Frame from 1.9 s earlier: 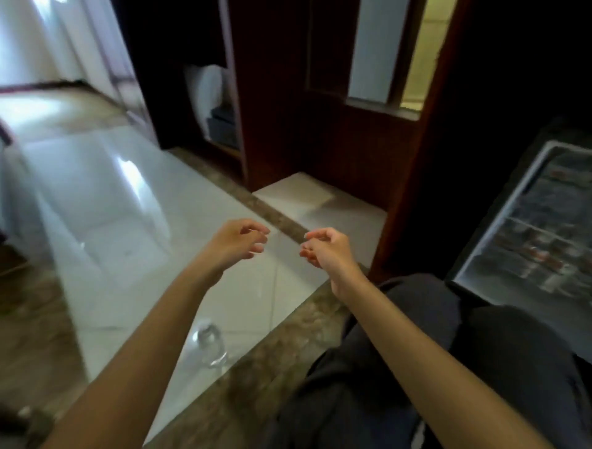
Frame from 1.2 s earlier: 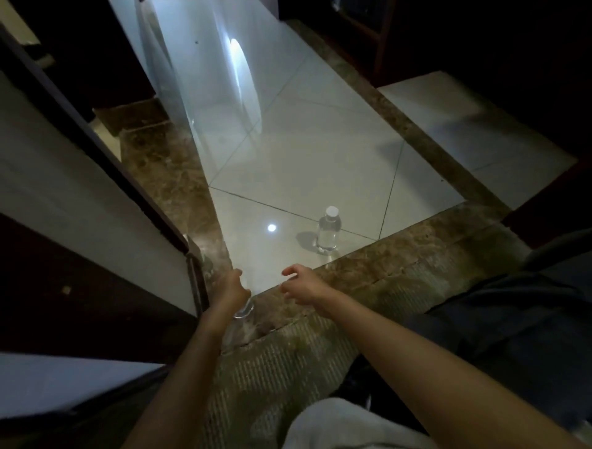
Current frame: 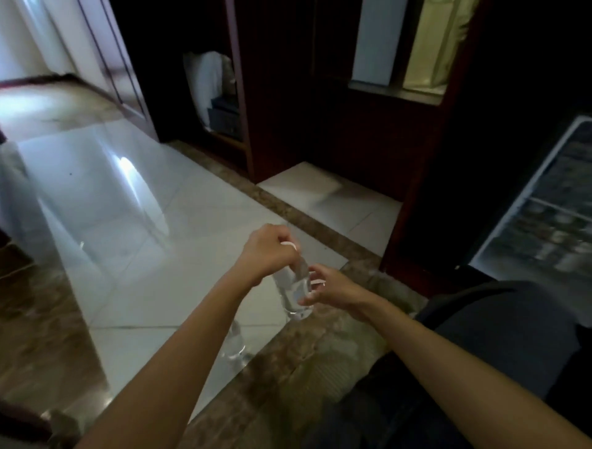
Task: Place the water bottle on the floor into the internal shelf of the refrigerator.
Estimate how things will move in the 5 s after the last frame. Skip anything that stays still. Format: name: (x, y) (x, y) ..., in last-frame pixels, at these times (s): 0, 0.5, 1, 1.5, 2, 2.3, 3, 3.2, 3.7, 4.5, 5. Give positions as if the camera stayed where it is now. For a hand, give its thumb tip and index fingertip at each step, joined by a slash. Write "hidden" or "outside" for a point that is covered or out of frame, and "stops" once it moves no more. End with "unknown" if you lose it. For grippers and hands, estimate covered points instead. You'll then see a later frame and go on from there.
clear water bottle with white cap: (293, 285) (504, 202) outside outside outside stops
clear water bottle with white cap: (233, 341) (233, 341) (233, 341) (233, 341) (233, 341) (233, 341) (233, 341) (233, 341) (234, 335) (261, 342) (341, 254)
left hand: (298, 264)/(302, 256) (532, 171)/(554, 163) outside (569, 250)/(566, 245) (568, 254)/(560, 240) (552, 252)/(555, 239) (442, 162)/(450, 163) (336, 180)/(342, 181) (227, 310)/(222, 300) (266, 317)/(264, 309) (357, 229)/(365, 221)
right hand: (297, 302)/(295, 272) (476, 213)/(486, 181) (586, 266)/outside outside (585, 262)/outside (579, 275)/outside (486, 170)/(489, 163) (381, 185)/(380, 180) (236, 299)/(238, 293) (281, 320)/(283, 314) (334, 265)/(337, 235)

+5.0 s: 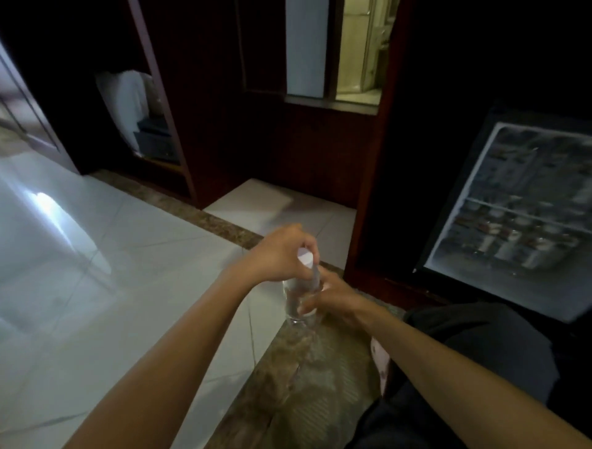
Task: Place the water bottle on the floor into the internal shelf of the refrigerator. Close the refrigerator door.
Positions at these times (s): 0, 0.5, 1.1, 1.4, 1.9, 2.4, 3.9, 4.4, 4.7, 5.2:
clear water bottle with white cap: (302, 288) (515, 215) (558, 282) (557, 270) (563, 265) (560, 266) hidden hidden hidden hidden
left hand: (315, 271)/(321, 259) (540, 191)/(551, 178) (515, 236)/(520, 241) (501, 245)/(503, 247) (513, 260)/(516, 253) (517, 261)/(520, 250) outside outside outside outside
right hand: (296, 311)/(295, 272) (482, 228)/(486, 192) (547, 268)/(563, 263) (542, 259)/(565, 256) (545, 258)/(572, 264) (534, 265)/(553, 274) outside outside outside outside

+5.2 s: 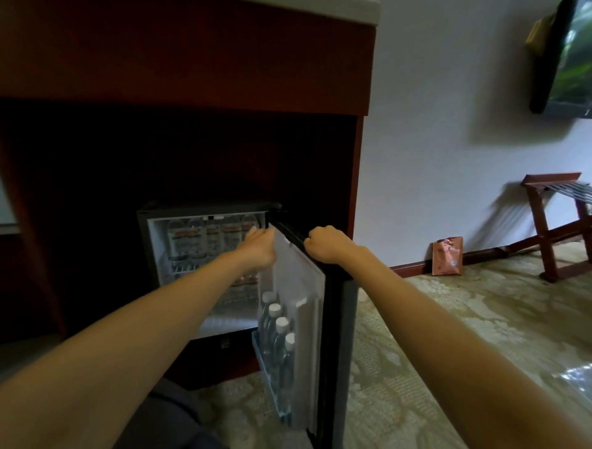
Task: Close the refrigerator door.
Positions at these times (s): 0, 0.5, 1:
mini refrigerator door: (298, 329) (243, 326) (215, 296)
left hand: (271, 249)/(276, 237) (222, 235)/(218, 224) (158, 248)/(159, 242)
right hand: (306, 241)/(313, 248) (263, 253)/(239, 248) (210, 240)/(191, 227)

